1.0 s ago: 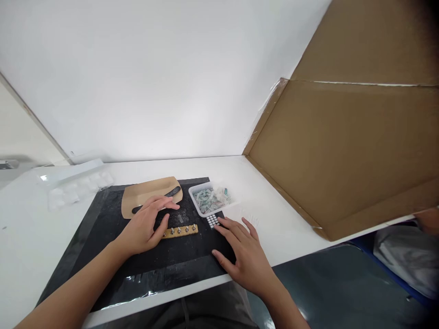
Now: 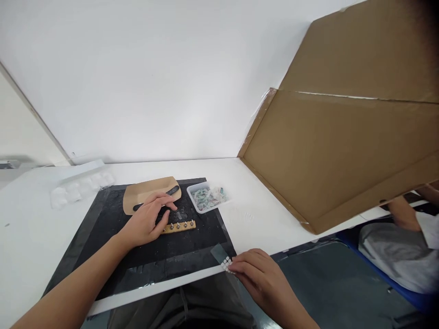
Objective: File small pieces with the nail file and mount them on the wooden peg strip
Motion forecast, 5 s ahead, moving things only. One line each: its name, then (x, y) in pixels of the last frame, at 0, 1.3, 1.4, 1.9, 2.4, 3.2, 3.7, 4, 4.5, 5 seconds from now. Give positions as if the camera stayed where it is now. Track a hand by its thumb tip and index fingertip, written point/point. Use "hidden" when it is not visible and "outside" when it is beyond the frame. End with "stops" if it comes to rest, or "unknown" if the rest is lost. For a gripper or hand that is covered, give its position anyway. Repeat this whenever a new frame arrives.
clear sheet with rows of white adhesive tabs: (222, 258) (187, 215) (187, 216) (187, 220) stops
left hand: (168, 213)/(175, 203) (179, 224)/(184, 211) (180, 225)/(184, 212) (180, 225)/(184, 215) (180, 225)/(184, 214) (177, 223)/(182, 217) stops
right hand: (237, 266)/(229, 266) (183, 216)/(184, 210) (183, 218)/(184, 211) (185, 218)/(186, 215) (185, 218)/(188, 215) (185, 218)/(188, 215) (186, 224)/(189, 217) stops

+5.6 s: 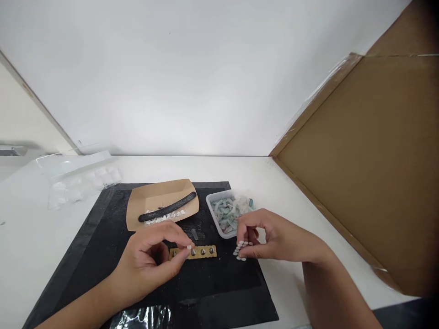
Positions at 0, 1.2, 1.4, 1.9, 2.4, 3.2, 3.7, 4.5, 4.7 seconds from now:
small white adhesive tab: (189, 247) (198, 250) (199, 254) (199, 253) (198, 254) (206, 258) (213, 248) (204, 255) (204, 256)
left hand: (187, 249)/(192, 248) (197, 246)/(199, 258) (200, 247)/(199, 263) (199, 247)/(195, 267) (199, 249)/(196, 267) (201, 259)/(201, 265) (202, 263)/(206, 246) (199, 257)/(204, 256) (201, 260)/(201, 259)
right hand: (242, 255)/(243, 248) (202, 261)/(201, 251) (202, 260)/(201, 250) (203, 258)/(199, 250) (202, 260)/(200, 253) (207, 259)/(208, 254) (215, 250)/(214, 246) (206, 255)/(209, 252) (207, 257)/(208, 253)

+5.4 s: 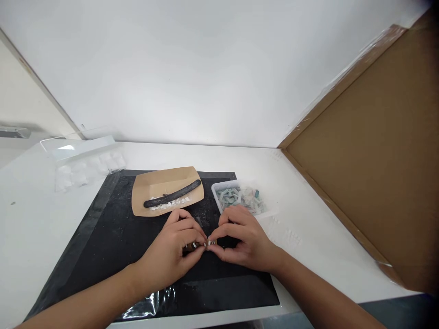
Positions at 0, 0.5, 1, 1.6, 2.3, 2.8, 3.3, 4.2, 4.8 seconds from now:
small metal peg stand: (214, 242) (214, 242) (214, 242) (214, 242) (214, 242) (214, 242) (214, 242) (214, 242) (254, 226)
right hand: (210, 244)/(212, 239) (207, 245)/(210, 243) (207, 244)/(209, 242) (208, 243)/(209, 242) (209, 242)/(211, 241) (209, 242)/(210, 242) (208, 243)/(210, 241) (211, 241)/(213, 238) (241, 217)/(227, 211)

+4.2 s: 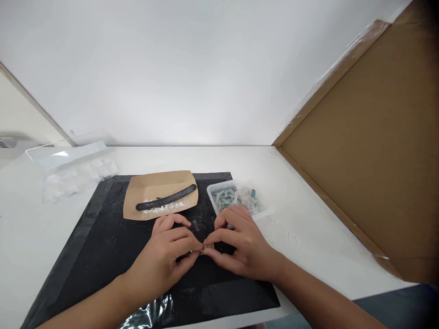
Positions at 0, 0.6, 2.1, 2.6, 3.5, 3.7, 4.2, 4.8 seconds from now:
small white adhesive tab: hidden hidden (194, 230) (194, 229) (195, 241) (195, 239) (195, 241) (197, 243)
small metal peg stand: (210, 247) (250, 230) (198, 230) (198, 228) (202, 238) (202, 238) (202, 244) (204, 247)
left hand: (198, 247)/(203, 252) (201, 250)/(207, 251) (188, 228)/(187, 226) (187, 232)/(188, 224) (191, 244)/(194, 243) (191, 242)/(195, 242) (191, 242)/(196, 245) (194, 245)/(198, 244)
right hand: (208, 246)/(210, 242) (236, 219)/(222, 214) (192, 236)/(195, 232) (199, 231)/(196, 231) (202, 240)/(201, 241) (202, 240)/(201, 240) (201, 246)/(204, 248) (201, 257)/(200, 244)

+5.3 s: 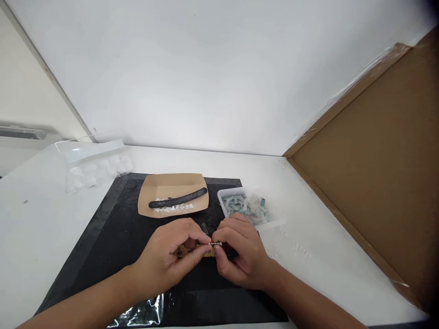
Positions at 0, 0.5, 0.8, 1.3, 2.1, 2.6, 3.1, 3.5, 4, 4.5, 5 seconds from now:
small white adhesive tab: (211, 243) (209, 243) (208, 243) (207, 242) (205, 239) (203, 242) (203, 242) (204, 244) (201, 248) stops
small metal peg stand: (217, 243) (216, 244) (214, 244) (213, 244) (210, 240) (209, 245) (208, 245) (209, 247) stops
left hand: (206, 248)/(210, 247) (205, 247)/(214, 244) (203, 246)/(211, 243) (203, 245)/(209, 243) (199, 243)/(203, 242) (198, 244)/(200, 247) (198, 247)/(202, 251) (199, 248)/(204, 250) (197, 252)/(197, 259) (196, 253)/(195, 262) (197, 252)/(199, 261)
right hand: (216, 243)/(216, 247) (216, 242)/(218, 250) (214, 240)/(216, 251) (212, 239)/(219, 253) (210, 237)/(215, 250) (207, 241)/(210, 251) (208, 243)/(212, 253) (208, 244)/(212, 253) (206, 248)/(209, 255) (205, 249)/(208, 257) (209, 248)/(208, 256)

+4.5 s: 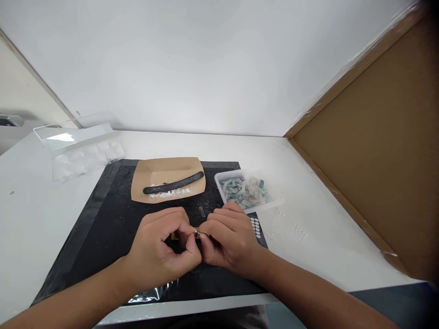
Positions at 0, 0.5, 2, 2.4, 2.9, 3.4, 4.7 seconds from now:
small metal peg stand: (200, 233) (203, 232) (201, 234) (200, 235) (199, 235) (206, 227) (209, 234)
left hand: (192, 235)/(191, 244) (193, 235)/(195, 243) (194, 235)/(198, 237) (194, 237)/(191, 242) (197, 236)/(190, 242) (201, 232)/(203, 234) (199, 238)/(210, 239)
right hand: (202, 232)/(205, 238) (204, 230)/(204, 238) (201, 232)/(208, 238) (199, 234)/(207, 240) (201, 233)/(205, 241) (207, 226)/(206, 236) (211, 237)/(212, 253)

